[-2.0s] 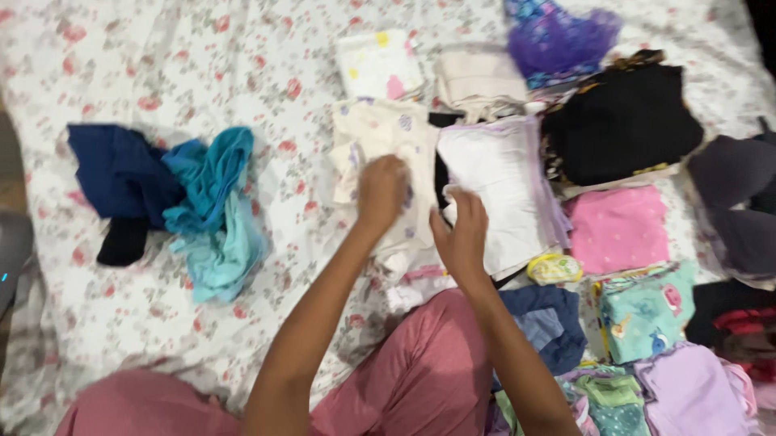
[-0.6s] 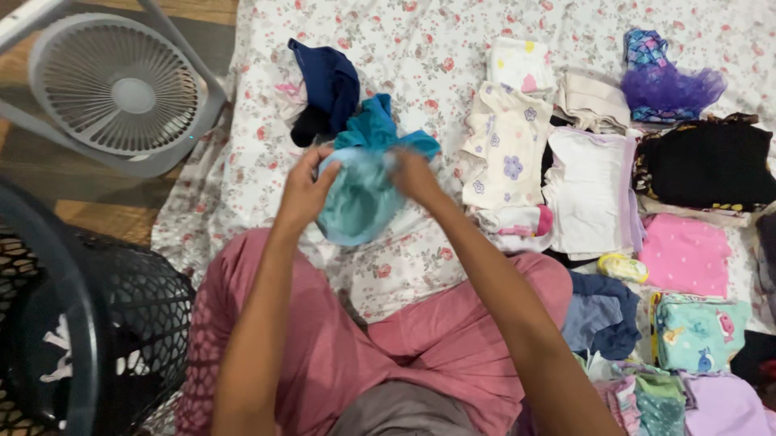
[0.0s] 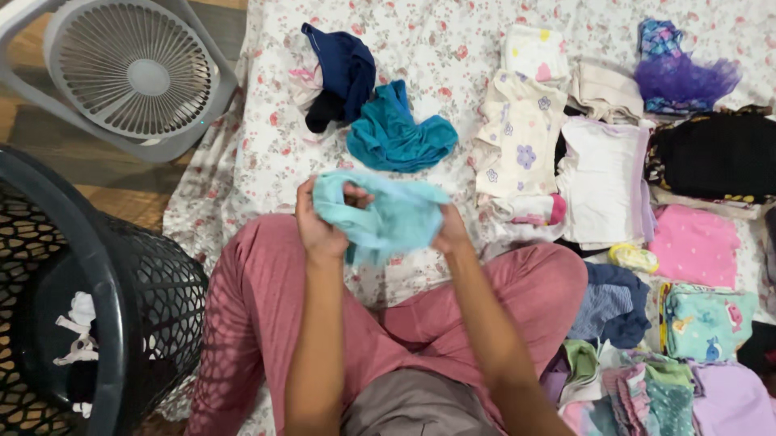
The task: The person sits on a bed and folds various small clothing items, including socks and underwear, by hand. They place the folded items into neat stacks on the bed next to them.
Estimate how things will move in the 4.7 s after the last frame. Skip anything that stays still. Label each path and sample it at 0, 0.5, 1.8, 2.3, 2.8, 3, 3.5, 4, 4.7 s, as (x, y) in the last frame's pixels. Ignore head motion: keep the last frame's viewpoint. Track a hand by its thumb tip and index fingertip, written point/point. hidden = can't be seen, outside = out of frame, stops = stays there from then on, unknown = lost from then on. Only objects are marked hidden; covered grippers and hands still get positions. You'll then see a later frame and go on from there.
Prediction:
light aqua underwear: (381, 216) (401, 203) (426, 209) (418, 194) (458, 148) (465, 143) (434, 172) (405, 219) (413, 192)
left hand: (311, 181)/(341, 185) (345, 198)/(339, 182) (361, 191)/(343, 195) (404, 173)/(393, 162) (442, 201)/(450, 190) (446, 190)/(461, 175) (350, 157)/(358, 139) (331, 194)/(333, 190) (329, 155)/(325, 144)
right hand: (439, 192)/(417, 190) (481, 181)/(476, 166) (470, 192)/(478, 199) (471, 144)/(428, 152) (474, 179)/(471, 159) (483, 171)/(477, 140) (492, 156)/(506, 141) (493, 208)/(508, 201) (526, 157)/(524, 149)

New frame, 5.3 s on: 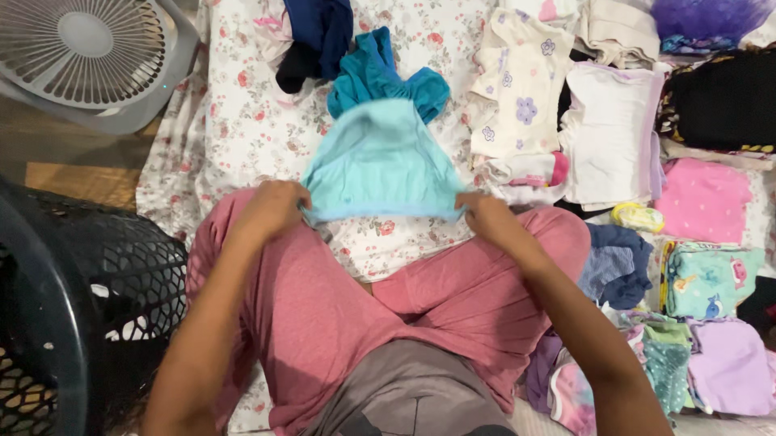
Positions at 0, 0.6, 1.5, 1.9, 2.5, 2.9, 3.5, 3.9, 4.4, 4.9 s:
light aqua underwear: (381, 167) (385, 183) (391, 152) (395, 131) (390, 127) (387, 126) (384, 145) (378, 128) stops
dark teal underwear: (384, 78) (374, 60) outside stops
left hand: (297, 210)/(310, 204) (355, 79)/(344, 68) (370, 97)/(370, 98) (364, 112)/(366, 97) (345, 128)/(344, 126) (352, 167)/(353, 149) (323, 197)/(318, 187) (308, 143)/(301, 147) (327, 166)/(329, 153) (303, 141)/(306, 134)
right hand: (469, 208)/(456, 196) (407, 85)/(413, 75) (406, 79)/(412, 80) (423, 85)/(424, 84) (387, 156)/(383, 128) (389, 186)/(382, 158) (447, 185)/(442, 174) (448, 142)/(452, 140) (433, 158)/(429, 144) (447, 140)/(447, 135)

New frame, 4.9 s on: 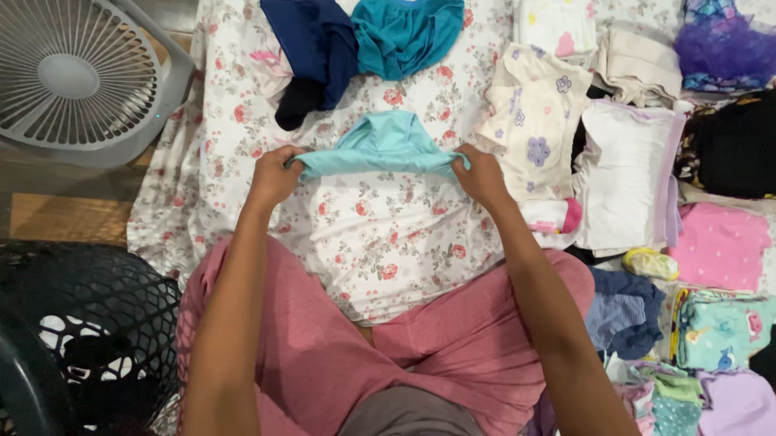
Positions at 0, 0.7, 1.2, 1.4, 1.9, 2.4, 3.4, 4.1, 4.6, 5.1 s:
light aqua underwear: (383, 148) (382, 134) (378, 135) (370, 142) (356, 180) (387, 184) (423, 208) (416, 215) (394, 213) (400, 213)
left hand: (300, 161)/(303, 153) (368, 179)/(373, 148) (340, 142)/(332, 136) (342, 152)/(342, 142) (348, 194)/(342, 177) (369, 206)/(376, 197) (368, 212)/(374, 216) (408, 226)/(405, 213) (383, 210)/(392, 207) (377, 207)/(389, 202)
right hand: (457, 160)/(457, 154) (393, 171)/(386, 145) (368, 153)/(364, 127) (367, 164)/(361, 135) (372, 219)/(394, 186) (421, 194)/(410, 173) (465, 193)/(431, 201) (439, 203)/(424, 200) (394, 250)/(407, 204) (412, 235)/(413, 214)

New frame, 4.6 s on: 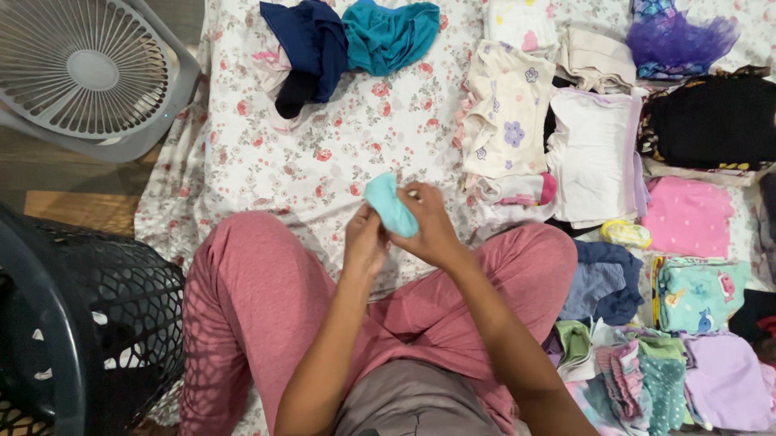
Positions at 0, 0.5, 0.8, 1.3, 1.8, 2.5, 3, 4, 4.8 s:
light aqua underwear: (390, 203) (396, 203) (416, 202) (416, 221) (417, 221) (428, 209) (414, 229) (596, 282) (601, 273)
left hand: (380, 205)/(388, 202) (375, 200)/(386, 197) (393, 207)/(398, 194) (390, 204)/(398, 197) (391, 200)/(410, 205) (408, 205)/(413, 205) (392, 208)/(398, 214) (582, 284)/(578, 264) (590, 291)/(604, 273)
right hand: (392, 235)/(401, 191) (408, 219)/(407, 199) (443, 198)/(440, 188) (441, 209)/(424, 206) (435, 209)/(423, 202) (440, 213)/(442, 206) (444, 223)/(429, 217) (599, 280)/(610, 266) (593, 276)/(610, 266)

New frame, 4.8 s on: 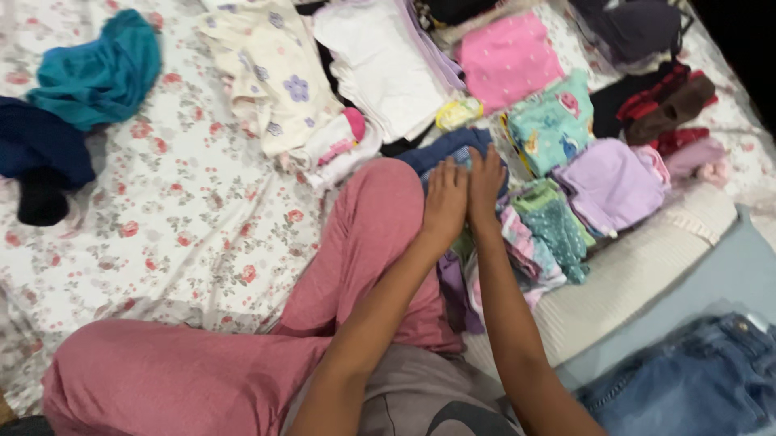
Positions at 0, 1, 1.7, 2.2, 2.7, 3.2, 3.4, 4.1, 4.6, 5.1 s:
light aqua underwear: (461, 163) (466, 189) stops
dark teal underwear: (99, 75) (99, 75) (195, 226) (199, 241) (198, 257) (197, 245) (179, 242) (226, 186) (222, 198) (214, 185)
left hand: (458, 187)/(459, 164) (188, 230)/(179, 214) (142, 240)/(121, 230) (187, 229)/(178, 224) (168, 256)/(131, 230) (122, 236)/(142, 237) (85, 276)/(97, 261) (140, 246)/(158, 246) (198, 279)/(167, 234) (130, 255)/(129, 226)
right hand: (464, 166)/(473, 147) (164, 149)/(155, 138) (254, 196)/(251, 194) (242, 242)/(240, 237) (249, 256)/(253, 236) (258, 224)/(254, 215) (271, 191)/(243, 193) (254, 130)/(259, 129) (249, 134)/(248, 136) (242, 111)/(243, 103)

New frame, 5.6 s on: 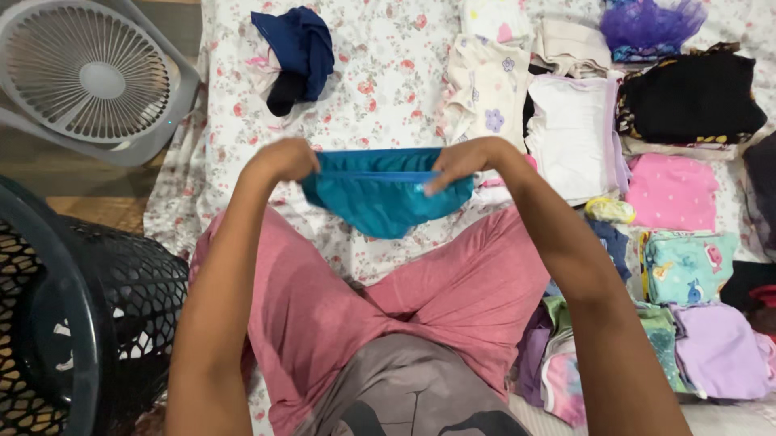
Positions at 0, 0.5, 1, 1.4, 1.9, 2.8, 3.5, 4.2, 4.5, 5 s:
dark teal underwear: (384, 189) (389, 102) (395, 145) (381, 134) (390, 175) (370, 81) (375, 149) (373, 149) (370, 151) (372, 136)
left hand: (306, 168)/(320, 170) (405, 144)/(402, 119) (306, 129)/(306, 126) (276, 123)/(274, 108) (316, 185)/(314, 182) (274, 113)/(275, 105) (316, 186)/(305, 184) (327, 180)/(324, 168) (315, 189)/(329, 169) (319, 154)/(319, 136)
right hand: (426, 189)/(440, 192) (423, 112)/(403, 114) (462, 131)/(463, 132) (465, 105)/(453, 98) (472, 157)/(484, 147) (466, 107)/(463, 87) (449, 169)/(447, 164) (421, 163)/(415, 151) (419, 175)/(406, 164) (424, 148)/(417, 144)

